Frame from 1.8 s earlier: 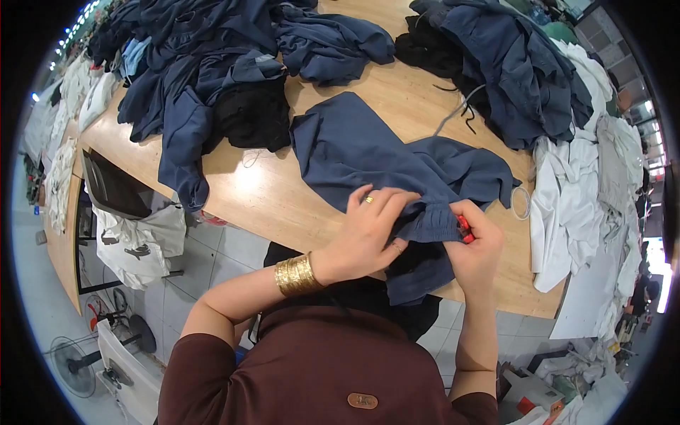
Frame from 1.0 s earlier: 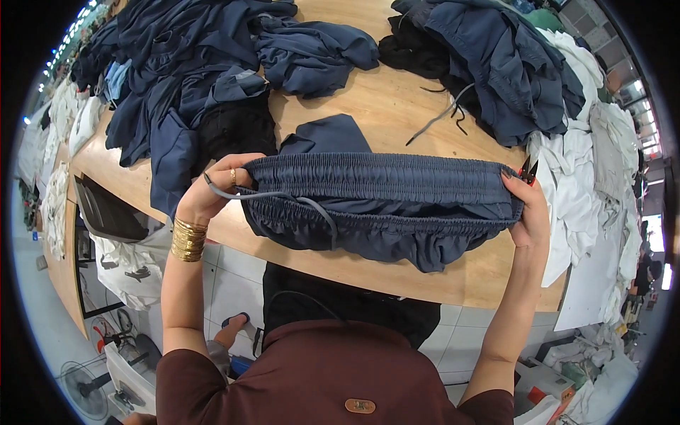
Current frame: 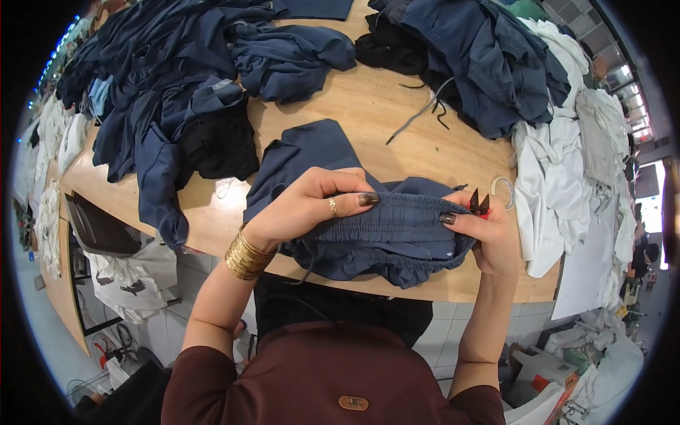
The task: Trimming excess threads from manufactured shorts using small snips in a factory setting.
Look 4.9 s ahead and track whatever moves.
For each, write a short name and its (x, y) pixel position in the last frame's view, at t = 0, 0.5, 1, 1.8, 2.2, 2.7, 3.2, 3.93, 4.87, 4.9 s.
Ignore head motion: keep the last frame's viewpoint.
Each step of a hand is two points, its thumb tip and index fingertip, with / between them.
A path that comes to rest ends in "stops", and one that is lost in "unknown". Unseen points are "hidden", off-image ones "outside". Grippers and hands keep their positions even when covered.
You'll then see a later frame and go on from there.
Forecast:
blue drawstring shorts: (372, 223) (366, 224) (366, 228) (371, 231) (371, 232) (371, 236) (373, 241) (359, 230) (347, 201) (349, 200)
red thread snips: (479, 206) (457, 211) (445, 211) (446, 227) (444, 239) (451, 245) (431, 242) (445, 223) (426, 218) (424, 218)
left hand: (368, 206)/(374, 209) (371, 204)/(371, 216) (364, 212)/(363, 228) (366, 212)/(370, 228) (358, 216)/(372, 222) (370, 221)/(375, 226) (375, 225)/(376, 228) (345, 184)/(356, 196) (365, 265)/(369, 248) (370, 265)/(377, 247)
right hand: (450, 220)/(439, 207) (420, 213)/(424, 206) (413, 226)/(404, 208) (418, 223)/(412, 209) (420, 231)/(419, 215) (416, 230)/(421, 218) (422, 233)/(424, 220) (410, 233)/(411, 234) (400, 227)/(397, 209) (399, 218)/(397, 201)

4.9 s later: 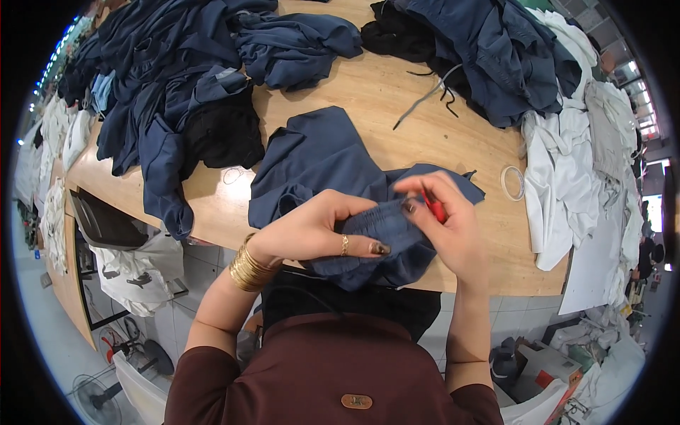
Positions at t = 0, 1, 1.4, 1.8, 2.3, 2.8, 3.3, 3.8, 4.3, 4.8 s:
blue drawstring shorts: (356, 186) (371, 196) (372, 196) (373, 195) (368, 192) (346, 195) (343, 195) (330, 190) (314, 189) (300, 189)
red thread snips: (433, 205) (428, 229) (432, 228) (431, 232) (429, 215) (424, 270) (426, 270) (386, 218) (365, 252) (364, 222)
left hand: (378, 253)/(385, 235) (388, 230)/(389, 214) (386, 232)/(384, 218) (385, 231)/(384, 218) (328, 224)/(356, 214) (294, 180)/(278, 181) (303, 184)/(268, 187) (286, 166)/(256, 177) (296, 166)/(290, 169) (304, 171)/(292, 178)
right hand: (408, 205)/(406, 187) (416, 226)/(426, 218) (418, 225)/(429, 217) (417, 227)/(425, 219) (398, 246)/(399, 202) (407, 233)/(422, 240) (413, 233)/(425, 245) (370, 201)/(374, 186) (335, 230)/(342, 220) (326, 211)/(320, 197)

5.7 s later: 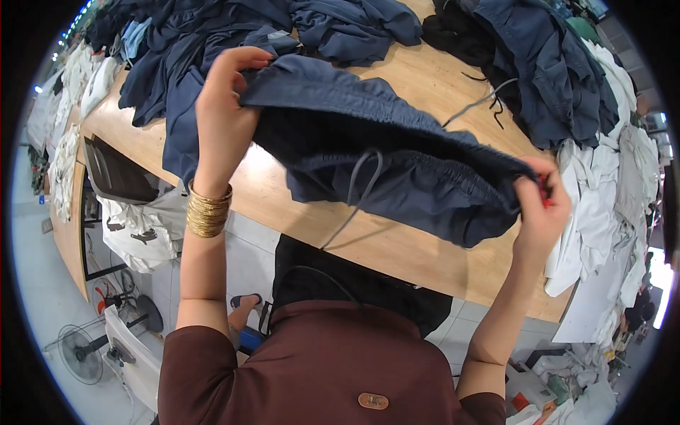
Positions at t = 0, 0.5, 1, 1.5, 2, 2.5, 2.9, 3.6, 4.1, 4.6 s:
blue drawstring shorts: (393, 154) (397, 171) (416, 167) (444, 210) (436, 197) (459, 221) (443, 222) (446, 223) (447, 228) (447, 206)
red thread snips: (545, 192) (469, 185) (475, 250) (522, 236) (520, 238) (541, 234) (503, 210) (528, 239) (520, 233) (509, 223)
left hand: (264, 93)/(263, 55) (377, 178)/(392, 129) (419, 217)/(444, 201) (424, 158)/(429, 154) (361, 149)/(395, 121) (453, 248)/(469, 229) (470, 180)/(475, 188) (438, 185)/(448, 192) (456, 199)/(468, 202) (448, 221)/(457, 201)
right hand: (518, 174)/(516, 161) (459, 176)/(471, 170) (462, 231)/(471, 234) (508, 226)/(505, 220) (494, 234)/(493, 224) (517, 220)/(515, 216) (493, 199)/(503, 187) (519, 216)/(508, 230) (515, 209)/(511, 213) (492, 201)/(493, 212)

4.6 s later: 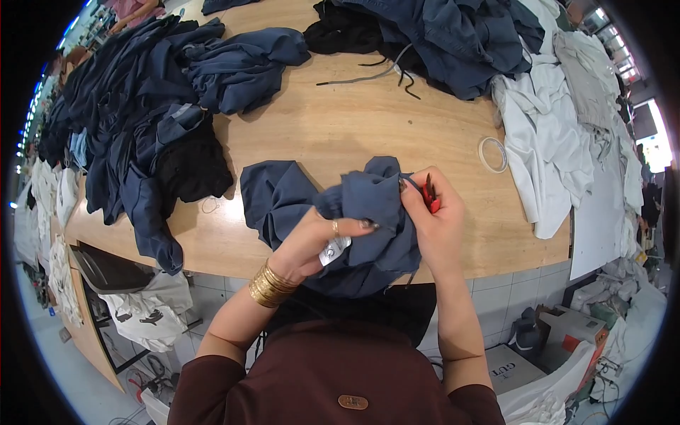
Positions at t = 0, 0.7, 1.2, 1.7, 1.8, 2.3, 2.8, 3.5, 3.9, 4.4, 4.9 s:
blue drawstring shorts: (356, 207) (353, 214) (350, 222) (352, 222) (354, 225) (356, 232) (364, 236) (363, 239) (352, 205) stops
red thread snips: (429, 197) (468, 190) (455, 211) (458, 210) (457, 205) (429, 243) (426, 239) (429, 241) (425, 243) (424, 249) (429, 246)
left hand: (363, 221)/(372, 196) (377, 232)/(375, 195) (346, 181)/(365, 178) (357, 189)/(362, 173) (363, 194)/(366, 176) (373, 199)/(374, 180) (375, 203)/(375, 183) (379, 209)/(376, 183) (388, 218)/(386, 191) (391, 222)/(384, 189) (392, 220)/(384, 186)
right hand: (400, 183)/(406, 193) (431, 163)/(440, 175) (416, 197)/(424, 179) (426, 205)/(432, 203) (440, 203)/(458, 181) (414, 244)/(429, 225) (412, 239)/(426, 225) (417, 244)/(429, 225) (417, 249)/(426, 230) (418, 254)/(427, 238) (424, 250)/(433, 237)

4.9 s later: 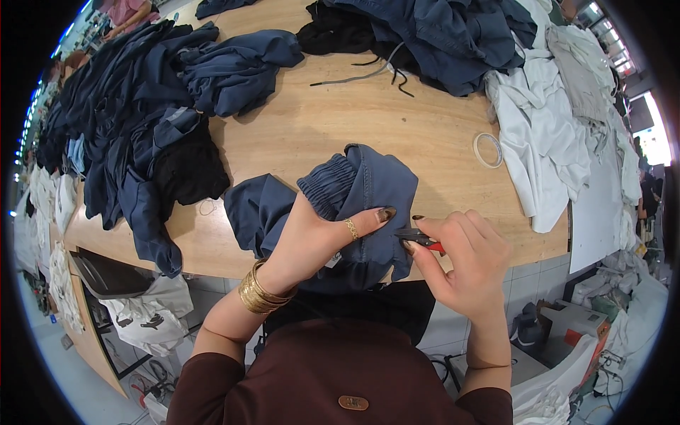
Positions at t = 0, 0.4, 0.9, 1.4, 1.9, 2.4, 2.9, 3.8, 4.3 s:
blue drawstring shorts: (348, 202) (346, 198) (346, 199) (346, 197) (347, 200) (348, 200) (348, 200) (354, 225) (356, 234)
red thread snips: (423, 240) (416, 239) (415, 234) (428, 231) (424, 232) (422, 233) (447, 242) (449, 258) (483, 223)
left hand: (386, 215)/(377, 182) (380, 206)/(381, 187) (379, 211)/(379, 187) (376, 211)/(372, 174) (377, 220)/(375, 179) (378, 223)/(376, 181) (377, 224)/(377, 182) (320, 174)/(369, 182) (376, 204)/(388, 198)
right hand: (418, 244)/(427, 232) (404, 246)/(417, 224) (407, 238)/(418, 221) (408, 231)/(419, 214) (415, 240)/(425, 222) (414, 240)/(425, 225) (408, 242)/(420, 222) (430, 271)/(445, 256) (463, 224)/(465, 209)

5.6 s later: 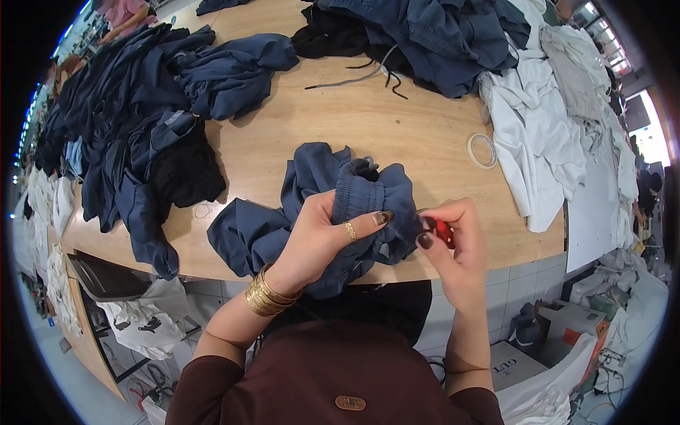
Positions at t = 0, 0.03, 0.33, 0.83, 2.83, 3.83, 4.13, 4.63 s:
red thread snips: (441, 231) (442, 226) (433, 225) (431, 227) (430, 238) (433, 236) (423, 236) (425, 231)

